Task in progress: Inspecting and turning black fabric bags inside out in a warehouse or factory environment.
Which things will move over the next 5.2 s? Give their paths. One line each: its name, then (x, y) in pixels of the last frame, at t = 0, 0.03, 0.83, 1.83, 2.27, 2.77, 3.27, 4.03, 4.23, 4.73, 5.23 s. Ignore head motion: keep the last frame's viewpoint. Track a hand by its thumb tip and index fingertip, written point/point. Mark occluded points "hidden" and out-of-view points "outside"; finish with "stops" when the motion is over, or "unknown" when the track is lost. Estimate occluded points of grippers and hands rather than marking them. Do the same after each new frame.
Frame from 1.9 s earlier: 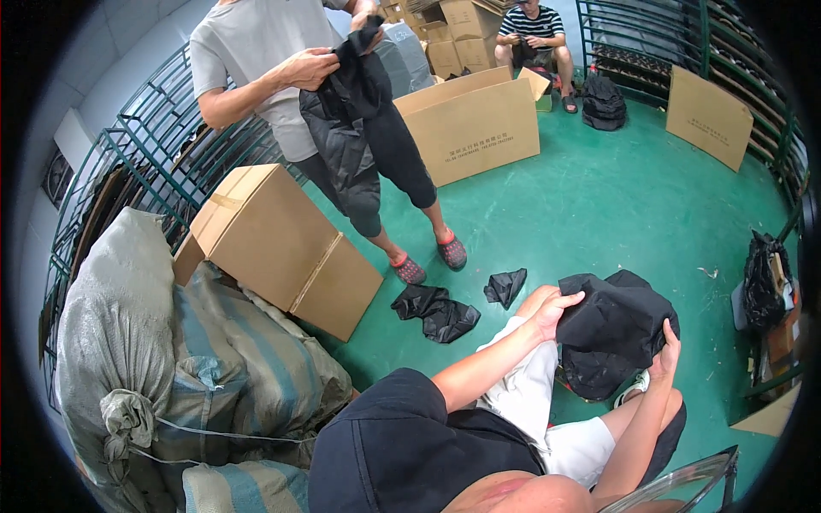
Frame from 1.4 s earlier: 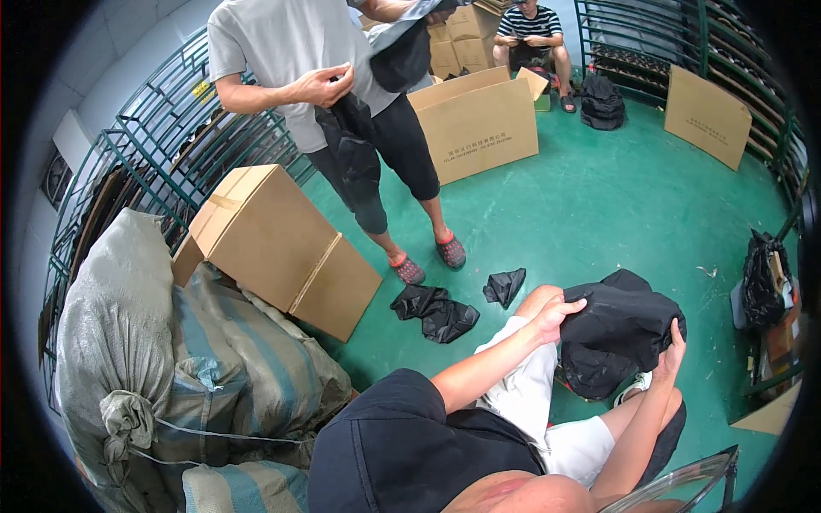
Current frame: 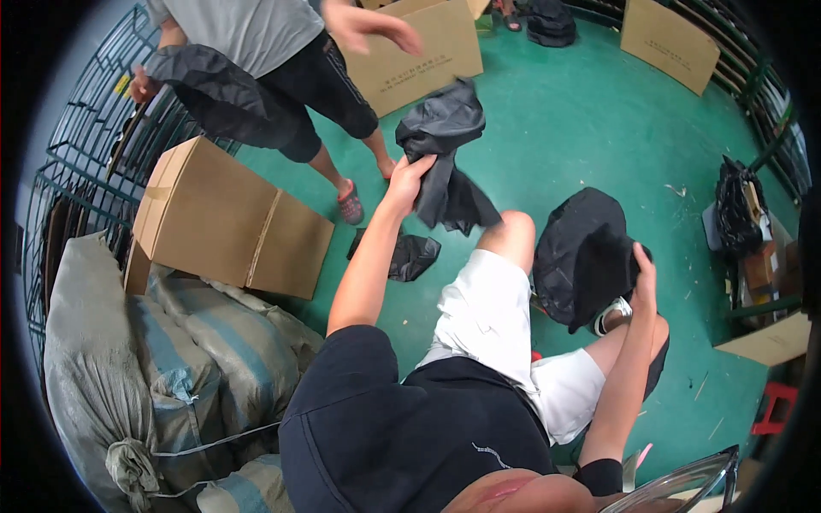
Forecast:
black fabric bag: (600, 273) (598, 276) hidden hidden hidden hidden hidden (530, 322) stops
black fabric bag: (443, 154) (446, 169) (534, 294) (544, 281) (546, 282) (539, 278) (576, 275) (604, 236) (606, 228) (618, 217) (618, 214)
left hand: (427, 148)/(434, 143) (431, 156)/(442, 154) (527, 233)/(534, 220) (499, 204)/(510, 210) (503, 198)/(526, 212) (520, 206)/(539, 220) (536, 205)/(559, 218) (576, 179)/(587, 198) (575, 164)/(597, 184) (576, 173)/(608, 176) (580, 189)/(599, 186)
right hand: (636, 245)/(627, 243) (630, 244)/(622, 246) (596, 261)/(587, 248) (613, 272)/(604, 260) (608, 286)/(598, 273) (580, 305)/(572, 296) (627, 318)/(619, 274) (660, 237)/(647, 226) (662, 228)/(649, 215) (670, 214)/(660, 202) (669, 213)/(660, 207)

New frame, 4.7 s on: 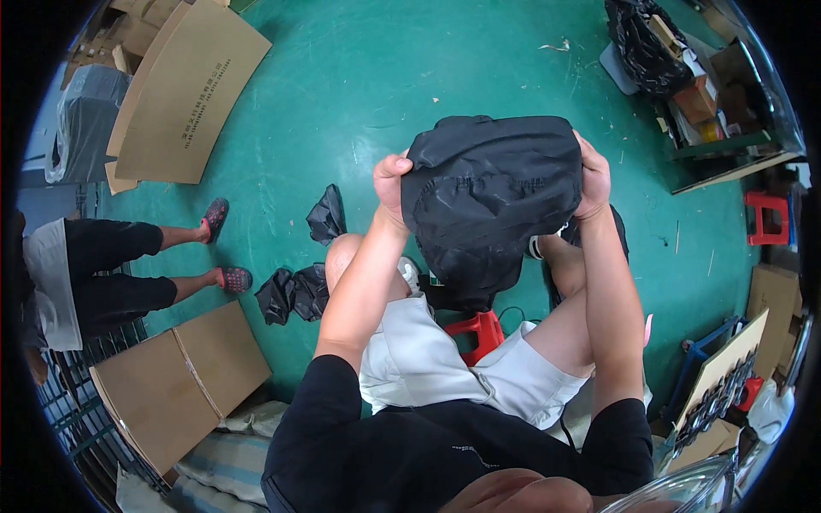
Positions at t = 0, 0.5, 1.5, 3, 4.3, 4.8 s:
black fabric bag: (490, 190) (489, 193) (492, 182) (474, 182) (479, 201) (482, 201)
left hand: (396, 163)/(447, 138) (409, 198)/(442, 153) (428, 197)/(406, 165) (426, 144)/(429, 150) (434, 199)/(430, 198) (449, 218)/(430, 219)
right hand: (574, 136)/(551, 126) (573, 149)/(554, 137) (563, 184)/(571, 160) (515, 147)/(518, 152) (526, 211)/(525, 213) (533, 229)/(527, 236)

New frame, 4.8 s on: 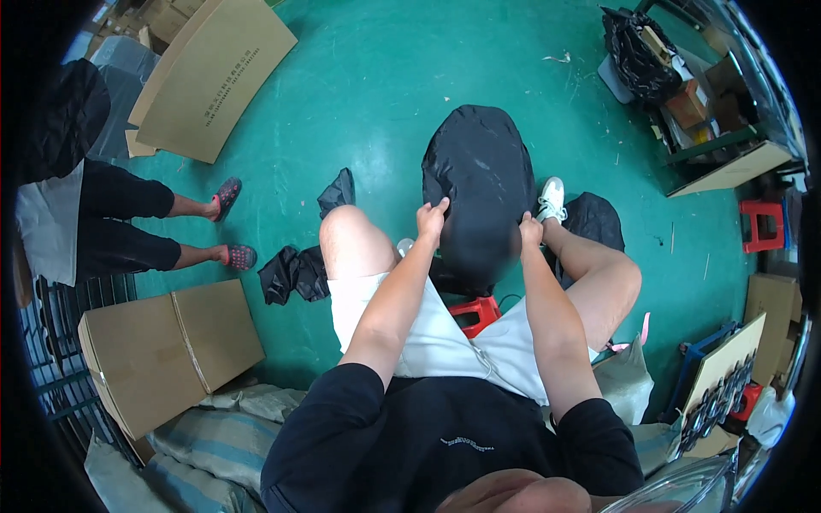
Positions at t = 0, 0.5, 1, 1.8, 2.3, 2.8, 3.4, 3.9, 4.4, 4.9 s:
black fabric bag: (478, 190) (465, 182) (461, 179) (469, 176) stops
left hand: (448, 199)/(429, 203) (414, 185)/(393, 182) (418, 122)/(419, 132) (442, 192)/(416, 172) (468, 185)/(458, 157) (433, 115)/(439, 136) (531, 243)/(520, 232) (481, 247)/(474, 215) (478, 247)/(472, 209) unknown
right hand: (527, 213)/(522, 222) (517, 211)/(532, 208) (502, 130)/(505, 134) (512, 188)/(531, 174) (475, 197)/(490, 174) unknown

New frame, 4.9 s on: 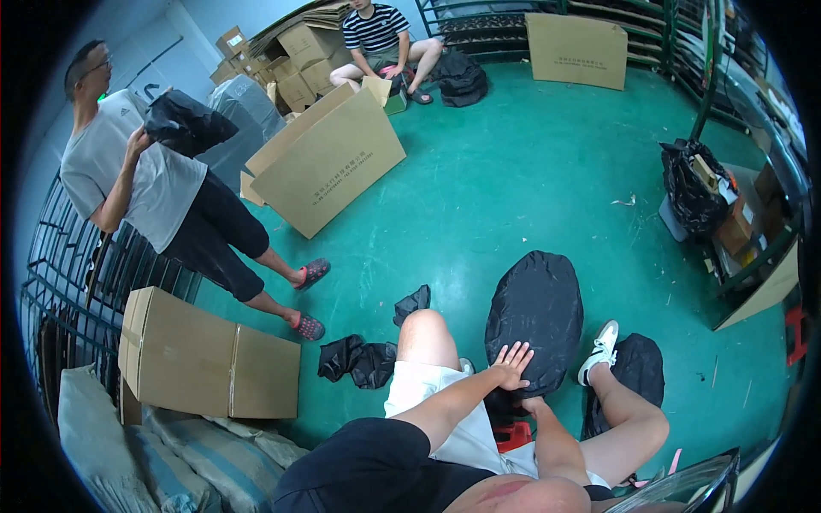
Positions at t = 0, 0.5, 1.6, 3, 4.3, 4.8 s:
black fabric bag: (508, 405) (510, 426) (535, 287) (532, 264) (533, 247) (546, 247)
right hand: (512, 406)/(513, 404) (525, 403)/(521, 398) (561, 273)/(564, 258) (569, 264)/(557, 257) (605, 271)/(584, 257) (589, 257)/(580, 247)

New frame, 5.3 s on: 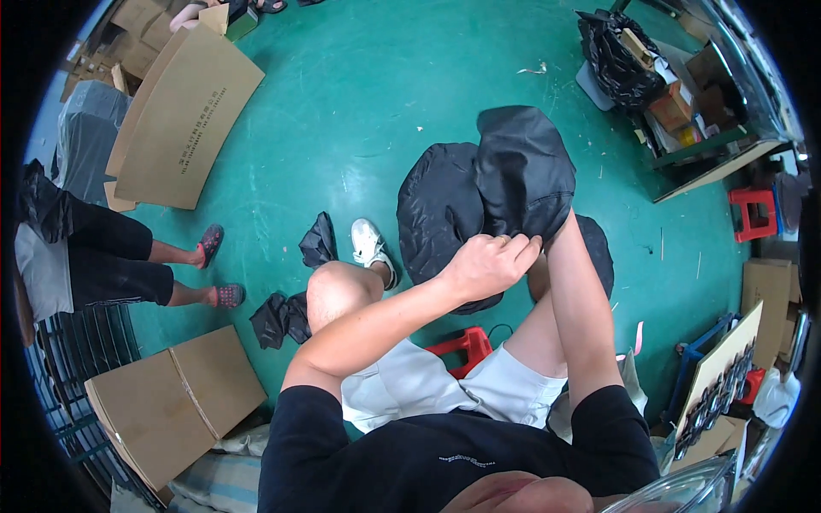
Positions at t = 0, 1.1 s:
black fabric bag: (525, 173) (511, 161)
left hand: (518, 256)/(533, 240) (503, 255)/(505, 252)
right hand: (550, 160)/(537, 157) (569, 149)/(561, 141)

